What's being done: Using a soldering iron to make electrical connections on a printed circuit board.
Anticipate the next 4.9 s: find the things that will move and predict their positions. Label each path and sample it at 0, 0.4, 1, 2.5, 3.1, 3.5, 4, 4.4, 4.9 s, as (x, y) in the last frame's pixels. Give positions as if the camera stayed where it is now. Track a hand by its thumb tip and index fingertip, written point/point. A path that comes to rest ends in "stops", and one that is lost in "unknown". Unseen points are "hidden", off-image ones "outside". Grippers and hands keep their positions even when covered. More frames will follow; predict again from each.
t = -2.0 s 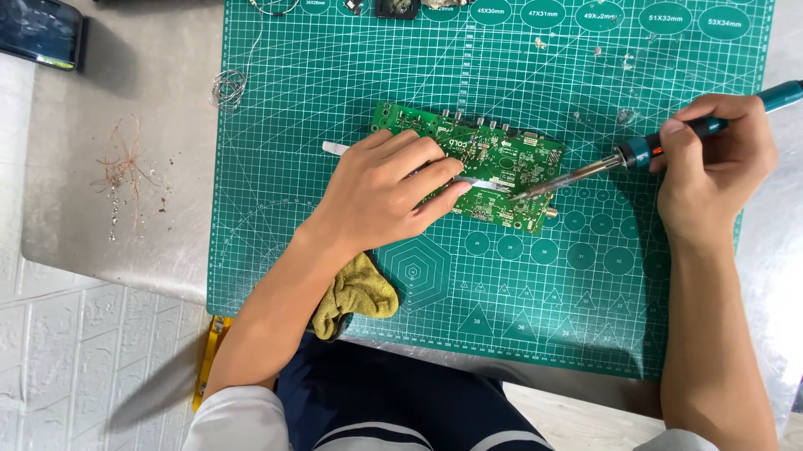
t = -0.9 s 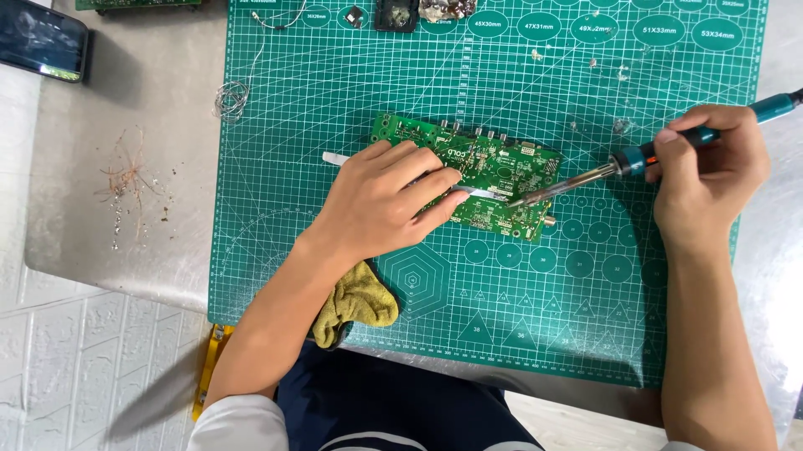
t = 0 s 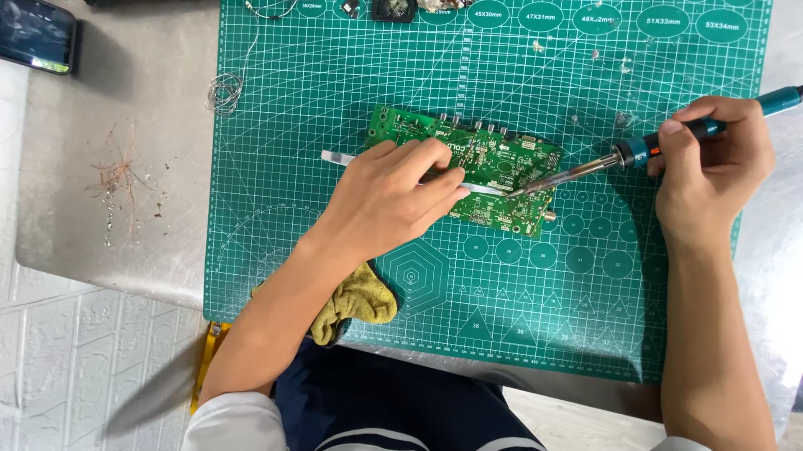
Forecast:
left hand: (464, 188)/(452, 178) (469, 188)/(450, 184) (458, 173)/(454, 181) (446, 170)/(456, 179) (449, 172)/(456, 179) (450, 171)/(455, 180) stops

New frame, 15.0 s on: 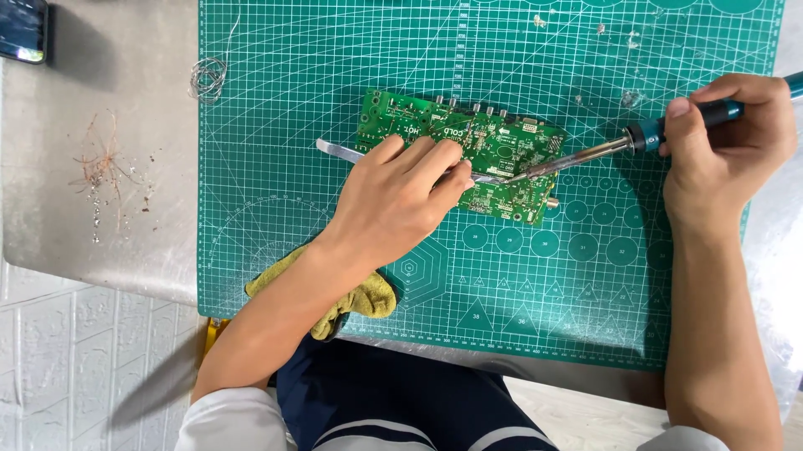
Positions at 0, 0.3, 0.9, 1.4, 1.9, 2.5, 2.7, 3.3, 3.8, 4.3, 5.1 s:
teal soldering iron: (656, 132) (657, 131) (658, 131) (656, 131) (654, 132) (656, 132) (657, 131) (656, 132) (657, 130) (662, 127) (680, 111)
silver tweezers: (410, 165) (410, 166) (411, 165) (410, 165) (408, 163) (410, 163) (410, 163) (409, 163) (408, 162) (408, 161) (397, 156)
left hand: (456, 162)/(455, 171) (456, 163)/(455, 172) (455, 162)/(453, 171) (458, 161)/(453, 171) (455, 156)/(451, 168) (457, 161)/(455, 167) (457, 159)/(455, 165) (455, 158)/(451, 167) (452, 157)/(451, 166) (456, 161)/(451, 164) (455, 158)/(447, 155)
right hand: (678, 90)/(704, 97) (680, 92)/(706, 99) (683, 91)/(706, 99) (680, 92)/(702, 99) (680, 95)/(699, 100) (681, 96)/(704, 100) (682, 94)/(700, 99) (681, 95)/(700, 100) (681, 93)/(701, 98) (697, 89)/(714, 95) (735, 83)/(742, 90)

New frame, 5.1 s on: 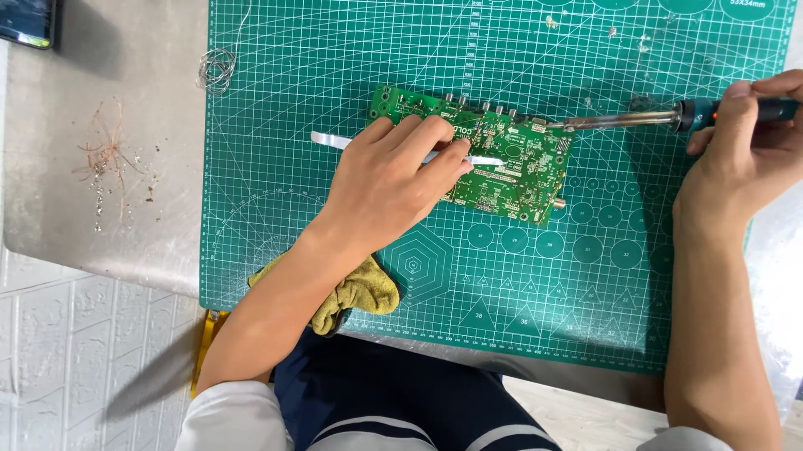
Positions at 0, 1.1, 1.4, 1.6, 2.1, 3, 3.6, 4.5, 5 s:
teal soldering iron: (690, 115) (716, 121) (720, 124) (714, 123) (706, 123) stops
right hand: (747, 88)/(753, 96) (781, 99)/(778, 100) (783, 100)/(777, 108) (779, 97)/(773, 104) (769, 98)/(766, 102) (760, 90)/(756, 91) stops

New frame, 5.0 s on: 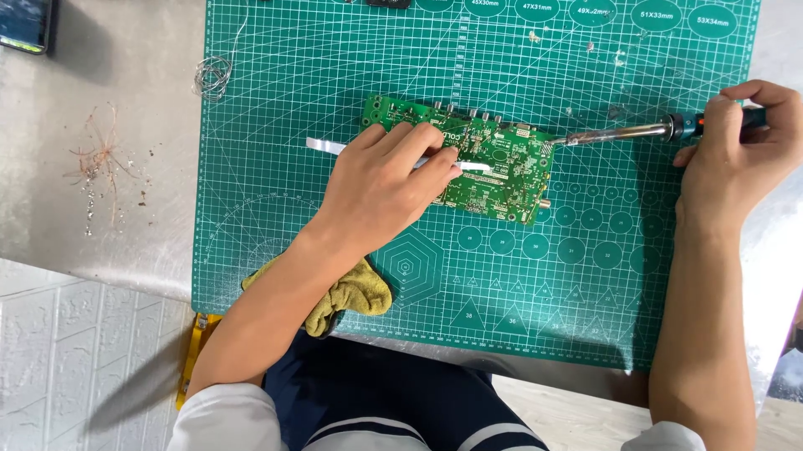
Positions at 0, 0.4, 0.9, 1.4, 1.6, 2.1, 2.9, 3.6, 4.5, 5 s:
right hand: (724, 101)/(724, 101) (721, 104)/(724, 98) (724, 101)/(724, 98) (724, 101)/(724, 98) (725, 102)/(724, 97) (720, 99)/(723, 96) (726, 97)/(729, 99) (744, 107)/(741, 107) (740, 103)/(726, 106) (736, 102)/(725, 105)

